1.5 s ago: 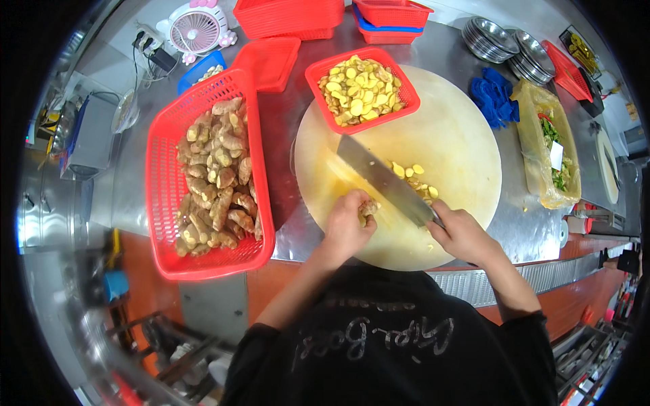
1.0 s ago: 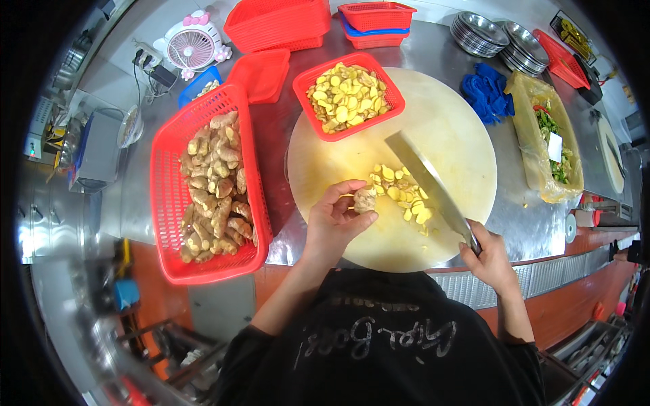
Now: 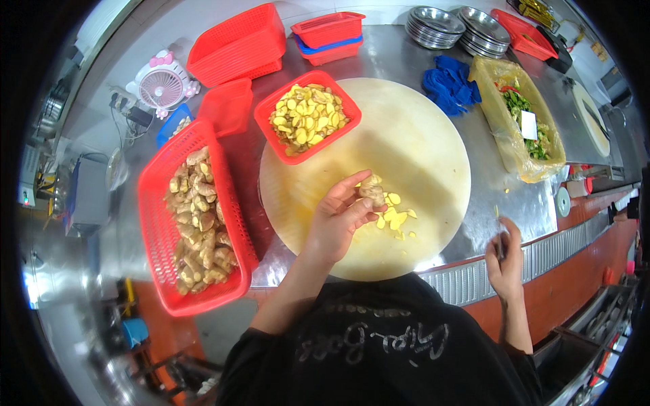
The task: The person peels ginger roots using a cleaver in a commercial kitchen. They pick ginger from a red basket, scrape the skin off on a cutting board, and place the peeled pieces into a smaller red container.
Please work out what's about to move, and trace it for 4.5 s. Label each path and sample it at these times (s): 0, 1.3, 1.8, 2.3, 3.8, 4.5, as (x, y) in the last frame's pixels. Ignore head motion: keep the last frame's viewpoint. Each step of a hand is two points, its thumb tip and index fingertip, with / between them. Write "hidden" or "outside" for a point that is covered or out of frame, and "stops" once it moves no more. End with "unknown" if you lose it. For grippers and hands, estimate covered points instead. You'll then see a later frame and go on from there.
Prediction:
steel cleaver: (500, 235) (437, 217) (460, 212) (465, 213) (423, 237) (414, 242)
small knobby ginger piece: (372, 193) hidden hidden hidden (441, 208) (431, 217)
left hand: (370, 201)/(367, 174) (436, 223)/(445, 206) (461, 230)/(469, 211) (471, 239)/(480, 212) (440, 226)/(442, 204) (431, 230)/(432, 209)
right hand: (490, 246)/(491, 228) (483, 252)/(489, 220) (497, 253)/(510, 224) (502, 256)/(513, 224) (469, 253)/(463, 223) (459, 260)/(453, 229)

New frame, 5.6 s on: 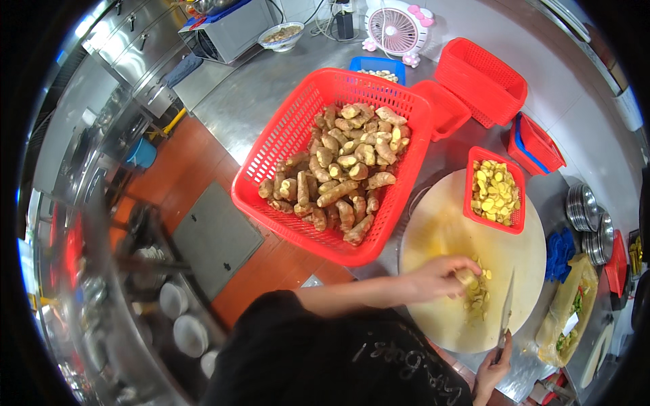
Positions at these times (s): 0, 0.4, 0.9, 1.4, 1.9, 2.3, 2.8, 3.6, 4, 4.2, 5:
steel cleaver: (506, 310) (514, 307) (495, 307) (503, 314) (514, 312) (443, 325) (523, 345) (512, 340) (472, 354) (469, 351) (489, 345)
stubby round ginger piece: hidden hidden hidden hidden (449, 265) (495, 313) (501, 351) (499, 351) (511, 347) stops
left hand: (463, 287)/(478, 272) (348, 190)/(348, 169) (323, 141)/(314, 130) (307, 116)/(304, 119) (446, 270)/(459, 249) (491, 314)/(496, 305) (494, 359)/(505, 345) (495, 357)/(505, 346) (504, 349)/(514, 341) (506, 348)/(515, 336) (502, 352)/(510, 346)
right hand: (495, 354)/(510, 334) (500, 351)/(511, 334) (490, 352)/(500, 336) (494, 353)/(502, 337) (493, 350)/(501, 336) (476, 361)/(498, 339) (491, 387)/(516, 375) (487, 385)/(512, 374) (481, 387)/(505, 376) (479, 384)/(504, 373) (492, 384)/(514, 373)

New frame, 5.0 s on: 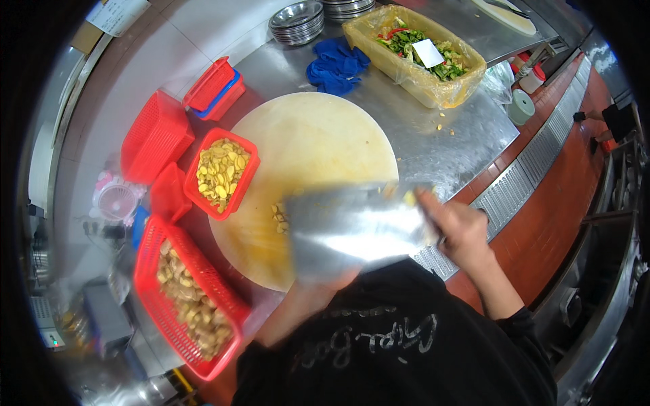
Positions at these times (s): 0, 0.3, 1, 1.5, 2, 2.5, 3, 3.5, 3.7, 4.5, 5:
steel cleaver: (357, 229) (345, 261) (347, 269) (354, 267) (365, 257) (389, 275) (400, 277) (401, 278) (402, 279) (369, 265) (369, 270)
stubby round ginger piece: (366, 199) (366, 197) (370, 209) (368, 203) (326, 217) (333, 201) (329, 202) (324, 203) (326, 208) (303, 224) (311, 212)
left hand: (362, 225)/(373, 196) (357, 213)/(365, 188) (363, 230)/(377, 205) (362, 218)/(375, 201) (322, 229)/(329, 207) (325, 214)/(328, 180) (329, 197)/(337, 188) (323, 205)/(341, 189) (331, 212)/(343, 198) (309, 210)/(307, 203) (304, 188)/(309, 187)
right hand: (435, 217)/(424, 190) (428, 234)/(415, 208) (423, 231)/(409, 211) (432, 239)/(421, 216) (442, 235)/(426, 210) (452, 238)/(438, 221) (455, 252)/(450, 228) (453, 253)/(448, 229) (454, 253)/(449, 229) (441, 254)/(432, 223) (442, 254)/(436, 225)

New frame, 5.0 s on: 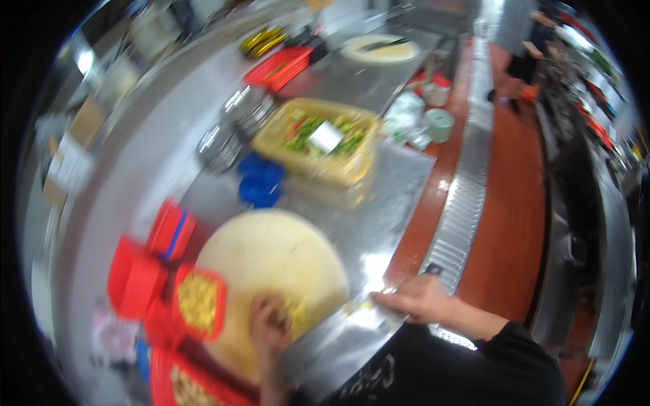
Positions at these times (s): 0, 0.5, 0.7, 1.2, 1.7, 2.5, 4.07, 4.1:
steel cleaver: (340, 347) (352, 351) (354, 362) (386, 282) (399, 230) (306, 324) (309, 307) (307, 309)
stubby round ginger piece: (278, 319) (278, 330) (311, 322) hidden hidden hidden hidden hidden
left hand: (265, 303)/(269, 301) (272, 317)/(278, 315) (318, 324)/(322, 309) (360, 308)/(361, 305) (310, 229)/(308, 233) outside outside outside
right hand: (399, 309)/(377, 292) (399, 301)/(377, 293) (402, 315)/(372, 306) (420, 313)/(418, 313) (424, 278)/(430, 282) (346, 318)/(332, 313) stops

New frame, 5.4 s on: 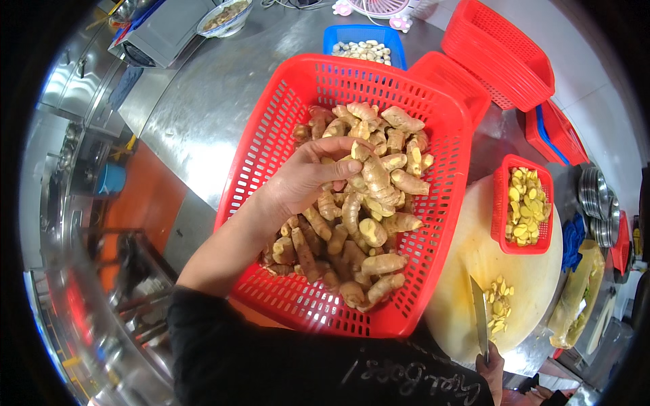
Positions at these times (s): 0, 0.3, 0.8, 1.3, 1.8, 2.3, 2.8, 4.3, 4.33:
thick curved ginger root: (377, 178) (389, 181) (397, 185) (371, 192) stops
short ginger root with cut face: hidden hidden hidden hidden hidden hidden (338, 136) (339, 149) (336, 147)
left hand: (358, 165)/(366, 148) (370, 172)/(380, 152) (376, 176)/(385, 155) (344, 148)/(340, 127) (324, 88)/(340, 102) (336, 173)/(343, 151) (342, 133)/(345, 133) (331, 107)/(355, 112) (328, 107)/(352, 111)

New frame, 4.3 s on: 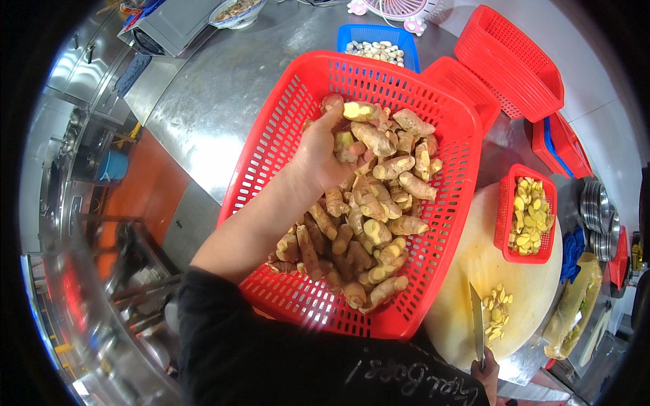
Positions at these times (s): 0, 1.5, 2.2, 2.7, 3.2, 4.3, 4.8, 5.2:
broad pale ginger root: hidden (375, 232) (407, 199) (409, 197) (405, 190) (386, 206) stops
left hand: (339, 105)/(363, 111) (370, 237)/(387, 223) (395, 213)/(410, 178) (398, 209)/(413, 177) (405, 204)/(415, 173) (377, 173)/(386, 140) (400, 182)/(401, 147) (385, 279)/(405, 248)

